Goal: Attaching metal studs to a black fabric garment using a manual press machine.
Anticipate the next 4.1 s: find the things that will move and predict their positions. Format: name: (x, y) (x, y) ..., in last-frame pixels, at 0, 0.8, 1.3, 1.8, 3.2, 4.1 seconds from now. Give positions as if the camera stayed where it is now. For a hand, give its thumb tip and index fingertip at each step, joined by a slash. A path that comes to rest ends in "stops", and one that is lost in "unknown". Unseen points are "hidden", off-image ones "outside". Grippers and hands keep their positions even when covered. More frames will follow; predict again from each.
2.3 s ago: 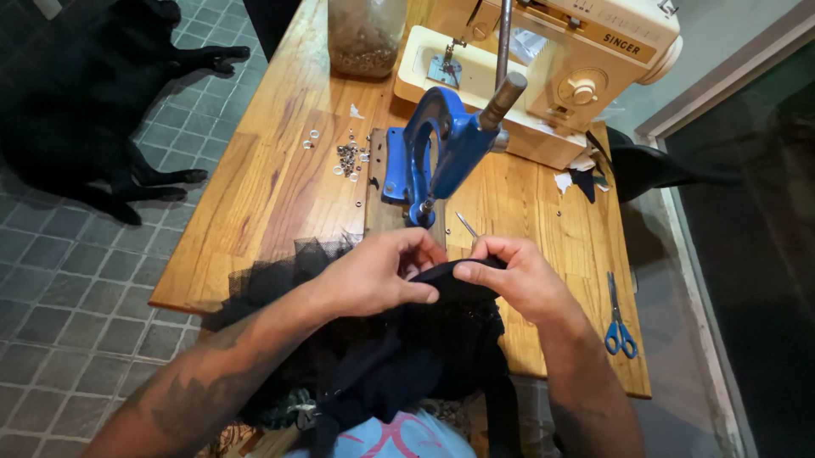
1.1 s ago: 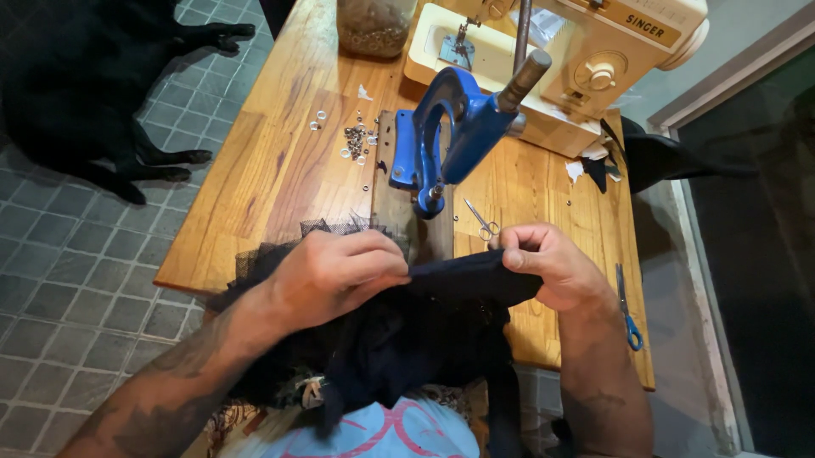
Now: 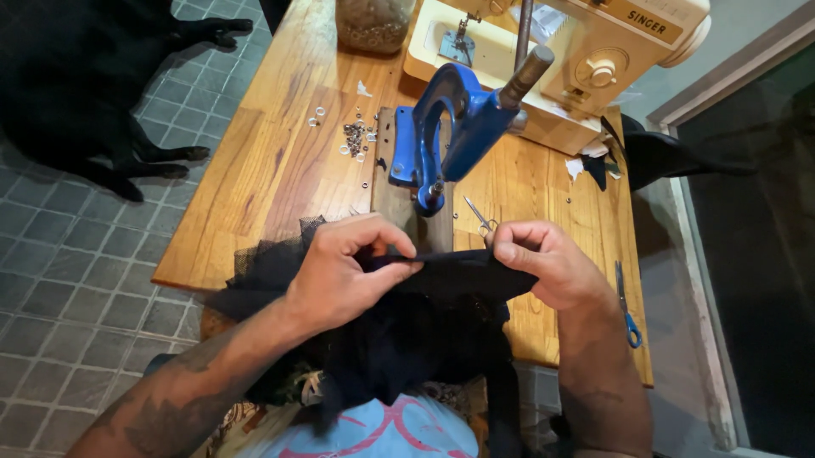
black fabric garment with tulle: (407, 324) (405, 325) (403, 324) (408, 328) (393, 316) (396, 327)
left hand: (416, 267)/(413, 252) (399, 257)/(400, 256) (402, 270)/(407, 269) (406, 277)/(408, 271) (380, 239)/(402, 247) (436, 257)/(442, 260)
right hand: (491, 249)/(504, 266) (484, 271)/(488, 257) (488, 250)/(491, 250) (476, 261)/(495, 256) (467, 240)/(466, 229) (477, 267)/(479, 255)

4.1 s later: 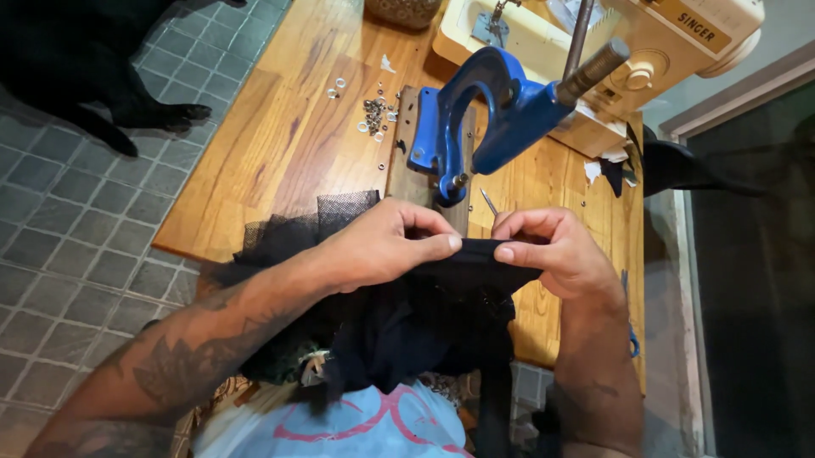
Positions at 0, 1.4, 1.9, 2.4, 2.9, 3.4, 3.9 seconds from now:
black fabric garment with tulle: (410, 313) (413, 305) (413, 315) (415, 316) (412, 311) (423, 313) (390, 301)
left hand: (461, 246)/(465, 249) (436, 239)/(437, 237) (456, 246)/(455, 247) (466, 252)/(464, 245) (451, 233)/(450, 222) (465, 242)/(458, 238) (370, 118)/(371, 110)
right hand: (498, 260)/(500, 248) (493, 247)/(496, 254) (490, 265)/(495, 262) (493, 241)/(494, 258) (469, 235)/(489, 239) stops

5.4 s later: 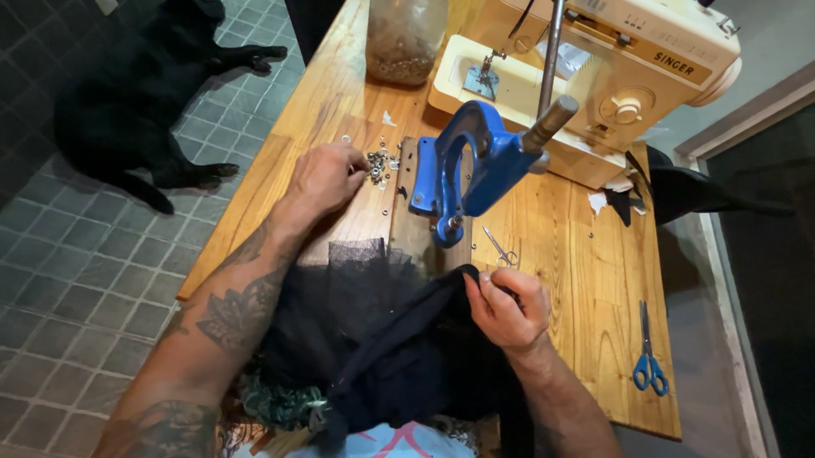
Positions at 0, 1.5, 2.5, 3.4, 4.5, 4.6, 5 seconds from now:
black fabric garment with tulle: (395, 346) (402, 343) (405, 352) (408, 341) (414, 323) stops
left hand: (364, 173)/(365, 170) (455, 221)/(459, 210) (463, 298)/(448, 272) (439, 252)/(436, 249) (436, 221)/(437, 220) stops
right hand: (469, 268)/(480, 277) (474, 267)/(485, 275) (478, 251)/(492, 261) (471, 254)/(495, 254) (460, 218)/(469, 215) (460, 218)/(463, 214) (453, 217)/(455, 218)

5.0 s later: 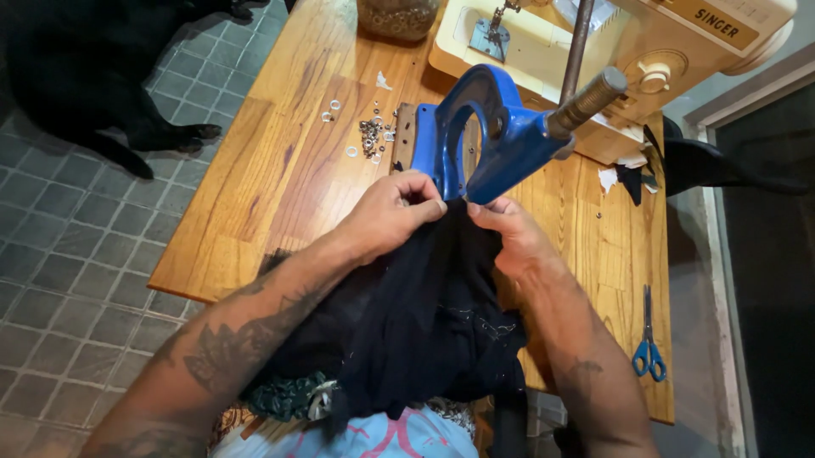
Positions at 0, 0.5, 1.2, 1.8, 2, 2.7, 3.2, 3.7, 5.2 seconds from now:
right hand: (458, 203)/(460, 204) (470, 217)/(474, 222) (492, 232)/(498, 229) (513, 231)/(502, 218) (514, 248)/(494, 218) (513, 231)/(486, 224) (514, 214)/(487, 211) (506, 203)/(486, 216) (501, 236)/(480, 229)

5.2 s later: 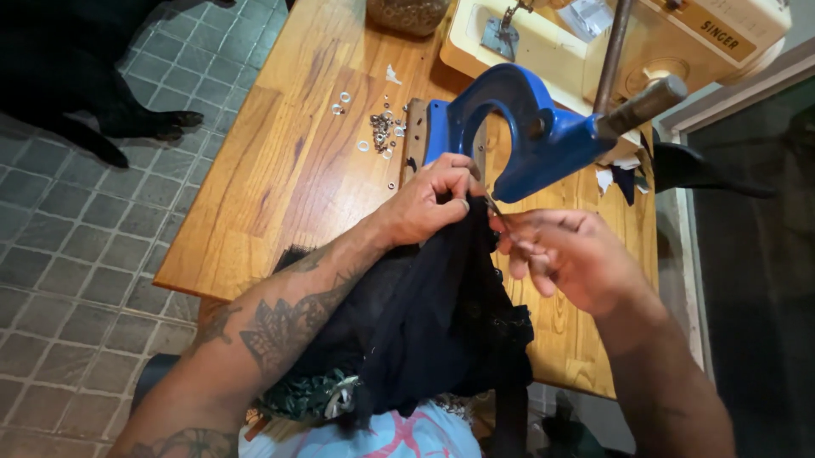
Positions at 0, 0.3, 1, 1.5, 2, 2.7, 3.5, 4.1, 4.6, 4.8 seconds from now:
small silver scissors: (507, 226) (509, 228) (508, 227) (509, 227) (501, 228) (487, 224) (507, 217) (515, 228) stops
metal press lever with blue grip: (614, 51) (614, 51) (614, 51) (614, 51) (614, 51) (614, 51) (614, 51) (682, 97) (736, 133) (722, 136)
right hand: (528, 234)/(505, 226) (528, 233)/(507, 230) (527, 230)/(507, 233) (526, 229)/(505, 227) (511, 240)/(498, 229) (485, 250)/(483, 222) (518, 243)/(505, 239) unknown

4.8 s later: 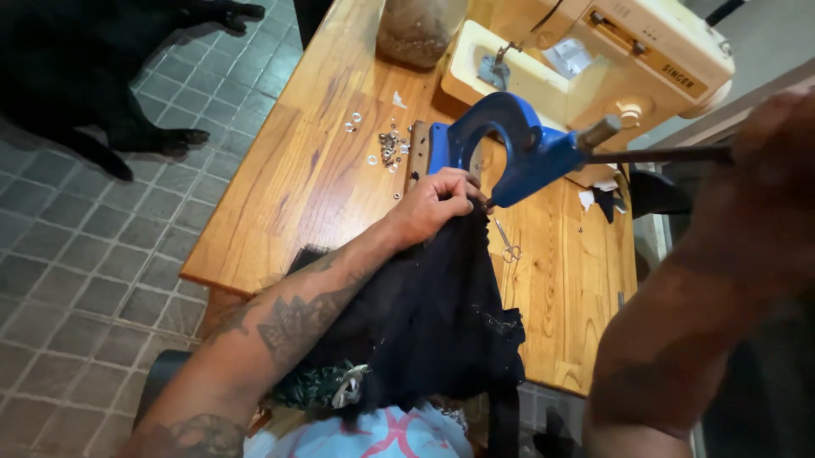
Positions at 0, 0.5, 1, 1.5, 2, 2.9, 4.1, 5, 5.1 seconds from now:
black fabric garment with tulle: (427, 321) (427, 325) (437, 324) (433, 316) (437, 312) (447, 310) (449, 344) (456, 346) (446, 334)
metal press lever with blue grip: (681, 155) (713, 175) (690, 195) (666, 198) (673, 172) (587, 79) stops
left hand: (469, 208)/(450, 210) (471, 208)/(472, 199) (474, 221)/(482, 204) (475, 224)/(479, 205) (476, 218)/(479, 203) (488, 210)/(470, 209) (503, 304)/(493, 284) (401, 364)/(393, 372) (397, 317)/(388, 323)
right hand: outside/(802, 140) outside outside outside/(791, 339) outside (520, 181)/(513, 183) (508, 275)/(512, 273) (631, 318)/(618, 315) (606, 304)/(600, 298)

